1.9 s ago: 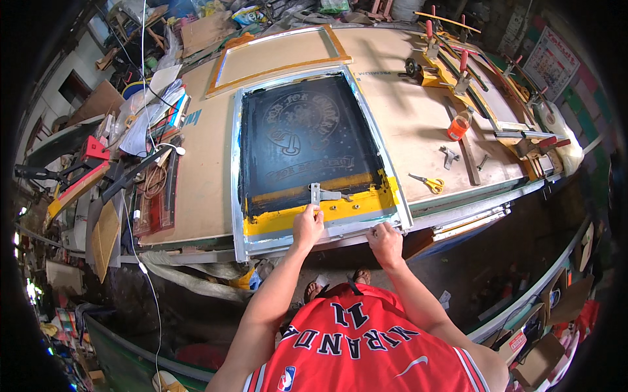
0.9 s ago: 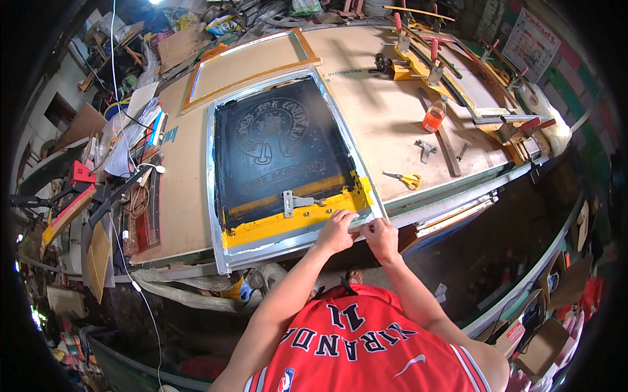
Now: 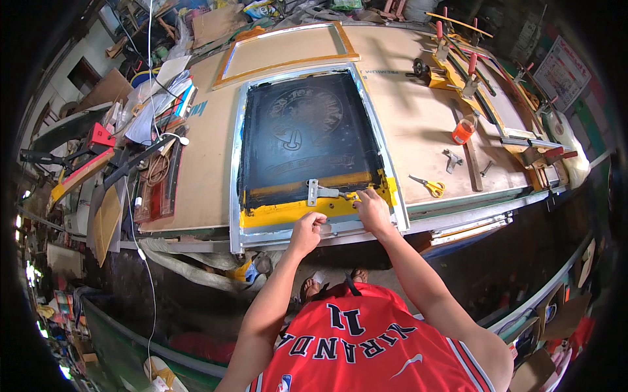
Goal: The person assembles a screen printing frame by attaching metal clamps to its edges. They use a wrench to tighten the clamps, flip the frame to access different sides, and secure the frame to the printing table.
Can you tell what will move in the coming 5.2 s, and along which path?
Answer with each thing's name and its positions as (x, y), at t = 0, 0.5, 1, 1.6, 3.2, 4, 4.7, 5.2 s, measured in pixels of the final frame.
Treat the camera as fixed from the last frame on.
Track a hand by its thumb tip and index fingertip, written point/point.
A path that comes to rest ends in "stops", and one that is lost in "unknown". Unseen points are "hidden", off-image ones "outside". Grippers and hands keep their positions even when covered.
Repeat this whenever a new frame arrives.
T-shaped metal clamp bracket: (319, 192) (319, 192) (319, 192) (319, 192) (320, 190) (339, 207) (345, 214) (332, 205)
metal clamp bracket with bolts: (325, 229) (326, 231) (324, 232) (372, 230) hidden hidden hidden hidden
left hand: (316, 227)/(323, 218) (325, 233)/(327, 222) (329, 237)/(328, 225) (368, 234)/(372, 219) (316, 199)/(305, 195) (334, 198)/(336, 197) (344, 203)/(341, 201) (328, 197)/(332, 194)
right hand: (354, 203)/(357, 202) (334, 236)/(340, 237) (379, 228)/(382, 231) (383, 227)/(387, 230) (367, 205)/(368, 207) (353, 199)/(350, 195) (355, 200)/(357, 196) (362, 200)/(366, 193)

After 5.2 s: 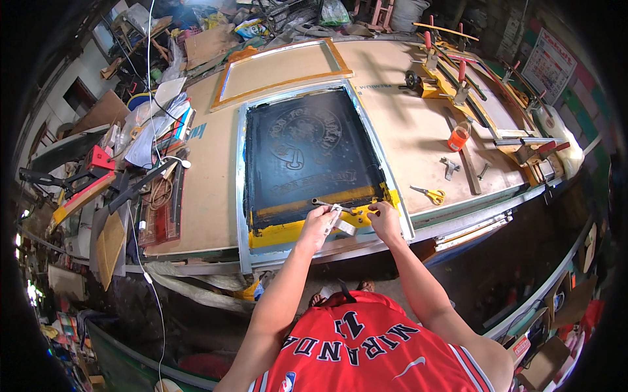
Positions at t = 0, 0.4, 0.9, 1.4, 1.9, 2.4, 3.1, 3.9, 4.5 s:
T-shaped metal clamp bracket: (339, 220) (324, 217) (340, 208) (339, 211) (326, 212) (324, 215) (329, 209) stops
left hand: (333, 213)/(337, 210) (314, 212)/(318, 211) (328, 210)/(329, 208) (329, 212)/(331, 210) (318, 214)/(317, 213) (317, 217)/(314, 215) (322, 212)/(314, 209) stops
right hand: (366, 214)/(370, 207) (360, 210)/(364, 209) (346, 221)/(343, 213) (352, 221)/(350, 214) (363, 215)/(365, 210) (352, 220)/(352, 214) (340, 227)/(338, 221) (345, 223)/(346, 206) (343, 225)/(344, 212)

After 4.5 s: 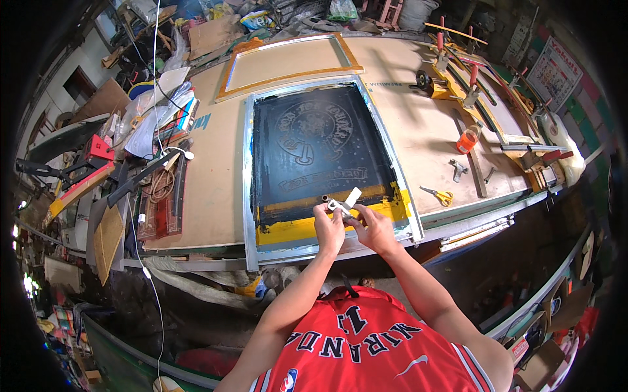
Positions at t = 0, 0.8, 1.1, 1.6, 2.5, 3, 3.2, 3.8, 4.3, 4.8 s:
T-shaped metal clamp bracket: (343, 205) (324, 210) (328, 213) (335, 213) (344, 218) (341, 219) (347, 217) (375, 220) (428, 178) (440, 167)
left hand: (337, 208)/(329, 205) (318, 210)/(312, 209) (323, 214)/(317, 211) (339, 216)/(331, 210) (346, 217)/(338, 210) (345, 218)/(338, 212) (348, 219)/(343, 213) (365, 208)/(369, 204) (366, 211)/(369, 210) (349, 220)/(348, 215)
right hand: (355, 224)/(357, 210) (354, 222)/(354, 216) (352, 217)/(354, 213) (341, 217)/(342, 208) (347, 214)/(354, 202) (351, 213)/(352, 204) (355, 213)/(356, 207) (391, 221)/(387, 223) (428, 184)/(426, 183) (403, 191)/(404, 186)

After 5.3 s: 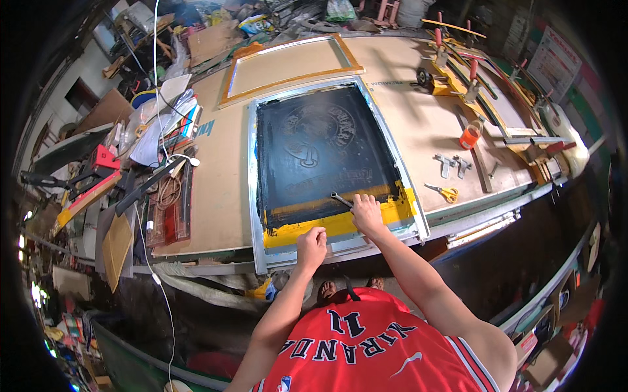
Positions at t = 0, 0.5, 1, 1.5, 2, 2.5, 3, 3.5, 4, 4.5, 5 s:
metal socket wrench: (343, 201) (391, 238) (410, 248) (410, 248) (414, 244) (416, 245) (444, 237) (434, 240) (434, 234) (433, 180) (429, 173)
left hand: (325, 233)/(324, 229) (361, 236)/(361, 233) (412, 248)/(416, 238) (412, 250)/(412, 245) (413, 248)/(412, 245) (412, 250)/(410, 246) (407, 247)/(410, 236) (413, 251)/(410, 248) (412, 251)/(412, 247) (413, 244)/(412, 241) (415, 232)/(413, 231)
right hand: (353, 210)/(356, 204) (387, 245)/(386, 241) (402, 249)/(401, 249) (399, 254)/(399, 246) (405, 252)/(404, 243) (420, 252)/(415, 248) (436, 237)/(435, 238) (430, 237)/(433, 235) (429, 231)/(431, 230) (430, 184)/(429, 187) (478, 176)/(476, 173)

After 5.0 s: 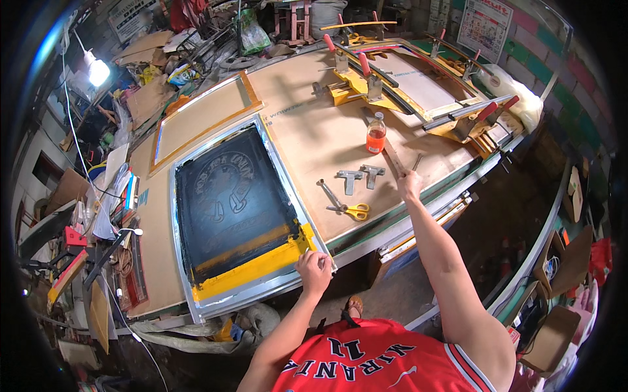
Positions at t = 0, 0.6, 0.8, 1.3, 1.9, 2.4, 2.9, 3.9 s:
small metal wrench: (417, 162) (416, 165) (420, 165) (362, 238) (343, 271) stops
left hand: (330, 259)/(328, 258) (385, 223)/(385, 218) (390, 222)/(390, 216) (348, 247)/(345, 239) (328, 280)/(324, 276) (335, 277)/(330, 274) stops
right hand: (402, 176)/(400, 173) (411, 173)/(417, 178) (415, 174)/(418, 179) (374, 237)/(375, 239) (361, 257)/(363, 256) (358, 255)/(360, 254) (355, 258)/(356, 259) (358, 256)/(362, 255)

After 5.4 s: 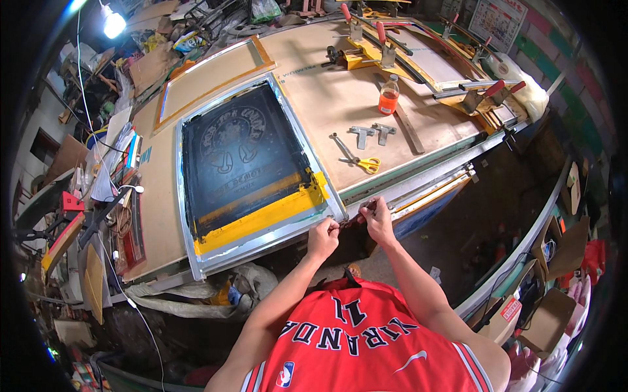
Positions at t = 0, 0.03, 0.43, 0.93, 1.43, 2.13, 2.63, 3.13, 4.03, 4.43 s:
left hand: (338, 229)/(338, 226) (338, 229)/(338, 226) (343, 226)/(338, 226) (341, 225)/(338, 225) (341, 226)/(339, 224) (340, 224)/(341, 224) (310, 250)/(312, 248) (341, 225)/(345, 222) (344, 223)/(351, 207) (337, 210)/(345, 201)
right hand: (363, 208)/(368, 203) (363, 207)/(367, 203) (360, 207)/(363, 204) (357, 212)/(357, 209) (348, 223)/(346, 215) (341, 223)/(338, 216) (313, 244)/(305, 235) (316, 245)/(321, 236) (367, 215)/(367, 213) (348, 205)/(344, 213)

